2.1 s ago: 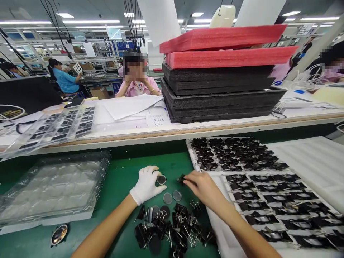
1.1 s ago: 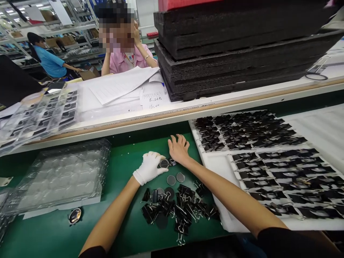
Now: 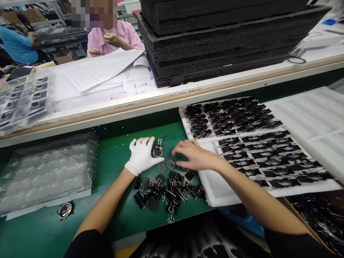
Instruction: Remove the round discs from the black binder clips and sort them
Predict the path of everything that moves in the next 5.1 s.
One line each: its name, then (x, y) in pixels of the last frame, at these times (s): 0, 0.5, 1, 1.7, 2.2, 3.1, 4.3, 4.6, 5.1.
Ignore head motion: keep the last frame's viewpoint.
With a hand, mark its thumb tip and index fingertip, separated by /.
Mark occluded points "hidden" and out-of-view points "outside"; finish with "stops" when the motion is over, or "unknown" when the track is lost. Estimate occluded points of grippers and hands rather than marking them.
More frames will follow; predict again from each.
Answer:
round watch case with gray disc: (157, 152) (158, 150) (158, 148) (161, 148) (162, 146) (195, 154) (208, 144) stops
black binder clip: (159, 148) (156, 148) (153, 148) (158, 149) (157, 145) (190, 153) (203, 145) stops
black binder clip: hidden (175, 142) (166, 147) (165, 148) (167, 147) (202, 156) (213, 144) stops
round metal watch case: hidden hidden hidden hidden hidden hidden hidden (143, 168) (146, 162)
left hand: (161, 158)/(156, 141) (159, 158)/(158, 141) (158, 153)/(153, 144) (163, 153)/(158, 145) (157, 147)/(155, 144) (198, 153)/(186, 160) (173, 147)/(168, 140) (117, 175)/(111, 167) (152, 170)/(151, 159)
right hand: (174, 161)/(171, 156) (178, 145)/(177, 146) (161, 128)/(166, 124) (164, 131)/(166, 124) (163, 156)/(159, 143) (211, 157)/(203, 154) (213, 181)/(209, 176) (207, 190)/(202, 181) (178, 166)/(167, 163)

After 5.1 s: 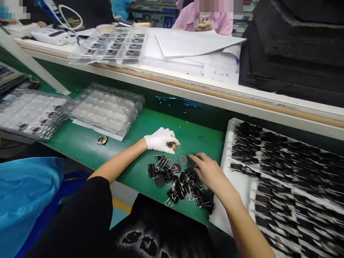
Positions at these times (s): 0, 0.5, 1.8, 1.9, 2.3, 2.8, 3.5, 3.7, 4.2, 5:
round metal watch case: (171, 145) (182, 145) (182, 144) (182, 144) (182, 142) (181, 144) (185, 144) (184, 143) (180, 140) (184, 140)
gray round disc: (192, 162) (183, 144) (182, 143) (182, 144) (182, 142) (182, 144) (185, 144) (184, 143) (180, 140) (184, 140)
black binder clip: hidden hidden (201, 152) (202, 151) (191, 148) (189, 146) (190, 146) (188, 144) (181, 135) (179, 137)
black binder clip: hidden hidden hidden hidden hidden hidden hidden hidden (197, 164) (193, 143)
left hand: (174, 154)/(177, 145) (184, 152)/(190, 136) (184, 150)/(187, 138) (185, 150)/(184, 141) (185, 150)/(182, 138) (184, 151)/(178, 141) (188, 152)/(183, 141) (189, 151)/(183, 141) (179, 148)/(182, 131) (181, 144)/(180, 136)
right hand: (199, 166)/(190, 157) (188, 150)/(184, 146) (202, 152)/(197, 147) (200, 153)/(202, 145) (193, 152)/(188, 144) (194, 126)/(198, 123) (196, 128)/(199, 124) (203, 129)/(203, 126) (201, 164)/(203, 170) (194, 126)/(198, 126)

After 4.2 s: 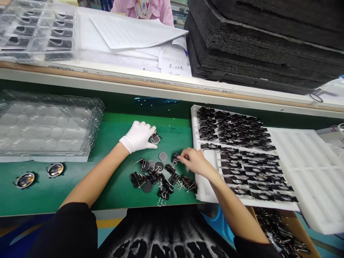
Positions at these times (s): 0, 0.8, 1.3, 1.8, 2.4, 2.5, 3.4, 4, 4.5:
round metal watch case: (155, 139) (158, 138) (158, 137) (161, 137) (162, 138) (163, 138) (162, 132) (180, 148) (179, 133)
gray round disc: (155, 139) (158, 137) (158, 136) (161, 137) (162, 137) (162, 137) hidden hidden hidden
black binder clip: (154, 134) (153, 136) (153, 135) (156, 136) (157, 137) (158, 137) (157, 132) (173, 146) (173, 131)
black binder clip: (176, 157) (166, 138) (165, 138) (165, 137) (165, 137) (166, 137) (169, 132) (193, 151) (197, 138)
left hand: (156, 147)/(154, 129) (156, 143)/(154, 134) (156, 142)/(156, 133) (159, 142)/(159, 133) (161, 143)/(161, 133) (161, 143)/(161, 133) (154, 119)/(154, 137) (173, 130)/(165, 152) (173, 114)/(163, 139)
right hand: (178, 155)/(181, 160) (164, 122)/(167, 121) (172, 121)/(172, 119) (174, 122)/(173, 120) (176, 123)/(173, 121) (176, 122)/(173, 121) (168, 137)/(167, 130) (187, 152)/(183, 150) (186, 137)/(183, 131)

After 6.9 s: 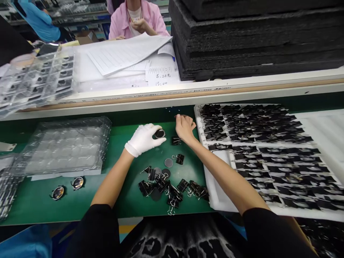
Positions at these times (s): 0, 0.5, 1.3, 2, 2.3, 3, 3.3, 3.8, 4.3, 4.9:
round metal watch case: (160, 133) (181, 138) (185, 141) (176, 139) (159, 141) (136, 141) (136, 141) (145, 151) (148, 155) (148, 156)
gray round disc: hidden (163, 142) (163, 142) (163, 142) hidden hidden hidden (160, 146) (152, 154) (151, 155)
left hand: (164, 138)/(161, 130) (163, 150)/(161, 142) (160, 148)/(154, 146) (170, 149)/(167, 128) (164, 147)/(163, 136) (141, 146)/(135, 136) (141, 145)/(135, 136) (151, 157)/(147, 145) (154, 164)/(152, 150) (153, 164)/(151, 152)
right hand: (180, 114)/(173, 119) (190, 131)/(180, 132) (193, 134)/(184, 134) (184, 132)/(175, 133) (163, 131)/(152, 135) (162, 154)/(160, 151) (159, 151)/(161, 152) (159, 144)/(155, 144) (159, 155)/(150, 156) (158, 156)/(150, 158)

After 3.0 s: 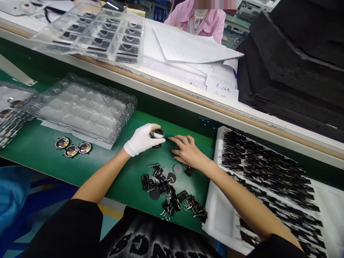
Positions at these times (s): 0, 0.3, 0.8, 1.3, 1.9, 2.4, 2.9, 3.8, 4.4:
round metal watch case: (158, 133) (158, 133) (164, 147) (166, 152) (166, 153) (167, 152) (167, 142) (183, 131) (187, 134)
gray round disc: hidden hidden (178, 148) (167, 152) (166, 153) (167, 152) (166, 141) hidden hidden
gray round disc: hidden hidden hidden hidden hidden (179, 148) (179, 148) (186, 142) (185, 141)
left hand: (162, 140)/(159, 128) (162, 139)/(159, 127) (169, 156)/(167, 142) (169, 163)/(171, 149) (169, 163)/(170, 151) (170, 162)/(171, 148) (169, 150)/(168, 138) (184, 124)/(185, 132) (190, 129)/(189, 137)
right hand: (175, 156)/(174, 153) (174, 153)/(174, 154) (181, 146)/(177, 145) (175, 156)/(167, 154) (175, 157)/(166, 156) (175, 152)/(173, 144) (194, 143)/(195, 140) (190, 144)/(187, 139) (182, 148)/(184, 141)

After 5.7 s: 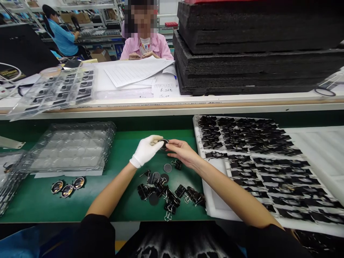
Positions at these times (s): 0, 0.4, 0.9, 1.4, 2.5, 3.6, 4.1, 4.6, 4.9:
round metal watch case: (164, 142) (166, 142) (170, 143) (174, 145) (157, 145) (140, 150) (133, 142) (156, 148) (155, 147)
gray round disc: hidden (166, 142) (170, 142) hidden hidden hidden (133, 142) (156, 147) (155, 146)
black binder clip: hidden hidden (143, 152) (143, 152) hidden hidden (143, 154) (165, 147) (165, 148)
black binder clip: hidden (179, 146) (178, 147) (179, 146) (159, 145) (139, 153) (128, 143) (152, 147) (150, 147)
left hand: (164, 142)/(163, 139) (167, 141)/(166, 138) (171, 140)/(171, 138) (175, 142)/(174, 141) (150, 131)/(159, 135) (137, 143)/(138, 145) (128, 138)/(128, 140) (154, 143)/(154, 144) (155, 151)/(150, 141)
right hand: (166, 144)/(166, 143) (183, 129)/(179, 128) (183, 130)/(182, 129) (184, 129)/(183, 129) (160, 145)/(159, 140) (139, 150)/(142, 146) (145, 150)/(146, 152) (161, 129)/(165, 131) (158, 131)/(159, 129)

